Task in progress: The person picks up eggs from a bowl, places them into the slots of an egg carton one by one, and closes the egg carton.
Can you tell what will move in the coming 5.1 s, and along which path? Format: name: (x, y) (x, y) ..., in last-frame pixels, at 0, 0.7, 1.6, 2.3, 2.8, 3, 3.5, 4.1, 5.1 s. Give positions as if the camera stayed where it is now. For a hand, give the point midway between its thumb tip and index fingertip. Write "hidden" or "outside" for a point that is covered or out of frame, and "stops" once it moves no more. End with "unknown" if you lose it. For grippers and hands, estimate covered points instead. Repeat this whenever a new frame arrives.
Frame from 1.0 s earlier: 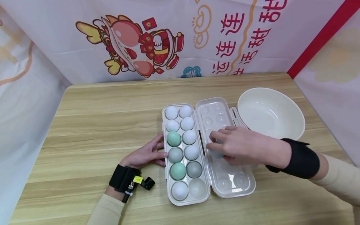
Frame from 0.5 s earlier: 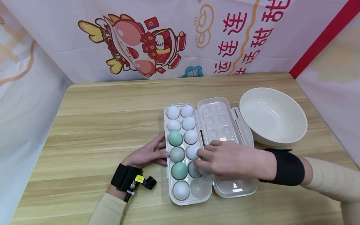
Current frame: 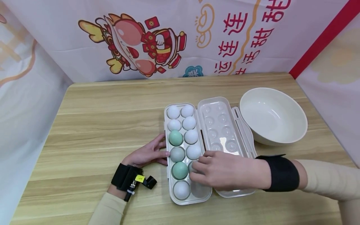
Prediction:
grey-green egg: hidden hidden hidden (198, 191) (207, 187) stops
right hand: (200, 173) (194, 188) (192, 188) (195, 184) (199, 173) (203, 168) (216, 157) (234, 149) (258, 153)

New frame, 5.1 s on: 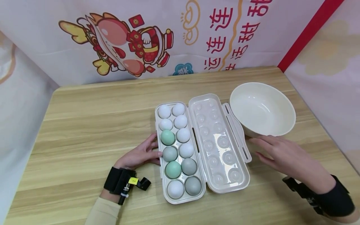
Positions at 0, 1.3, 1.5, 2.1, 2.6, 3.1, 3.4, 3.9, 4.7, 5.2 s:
white plastic egg carton with hinged lid: (197, 148) (198, 148) (198, 148) (198, 148) (200, 147) (202, 145) (202, 145) (197, 145) (189, 145) (188, 146)
left hand: (160, 141) (161, 142) (161, 142) (161, 143) (164, 142) (167, 142) (169, 143) (170, 142) (165, 137) (162, 134)
right hand: (248, 148) (236, 162) (234, 162) (234, 160) (237, 157) (235, 153) (228, 153) (216, 154) (196, 160) (193, 163)

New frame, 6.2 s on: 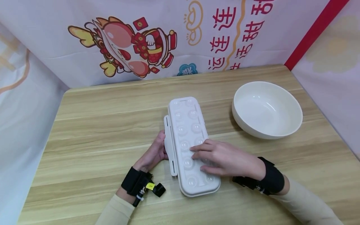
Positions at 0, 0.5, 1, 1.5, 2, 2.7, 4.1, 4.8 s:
left hand: (166, 131) (171, 133) (172, 134) (172, 134) (173, 134) (172, 134) (175, 133) (174, 140)
right hand: (194, 164) (194, 162) (188, 133) (194, 120) (195, 120) (200, 133) (200, 138) (200, 137)

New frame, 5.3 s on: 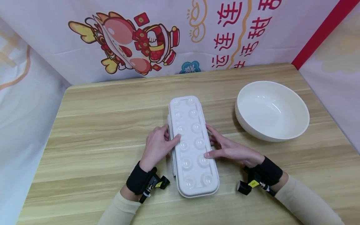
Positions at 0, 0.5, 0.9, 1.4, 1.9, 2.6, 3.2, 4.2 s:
left hand: (174, 134) (175, 133) (175, 133) (176, 133) (175, 143) (175, 151) stops

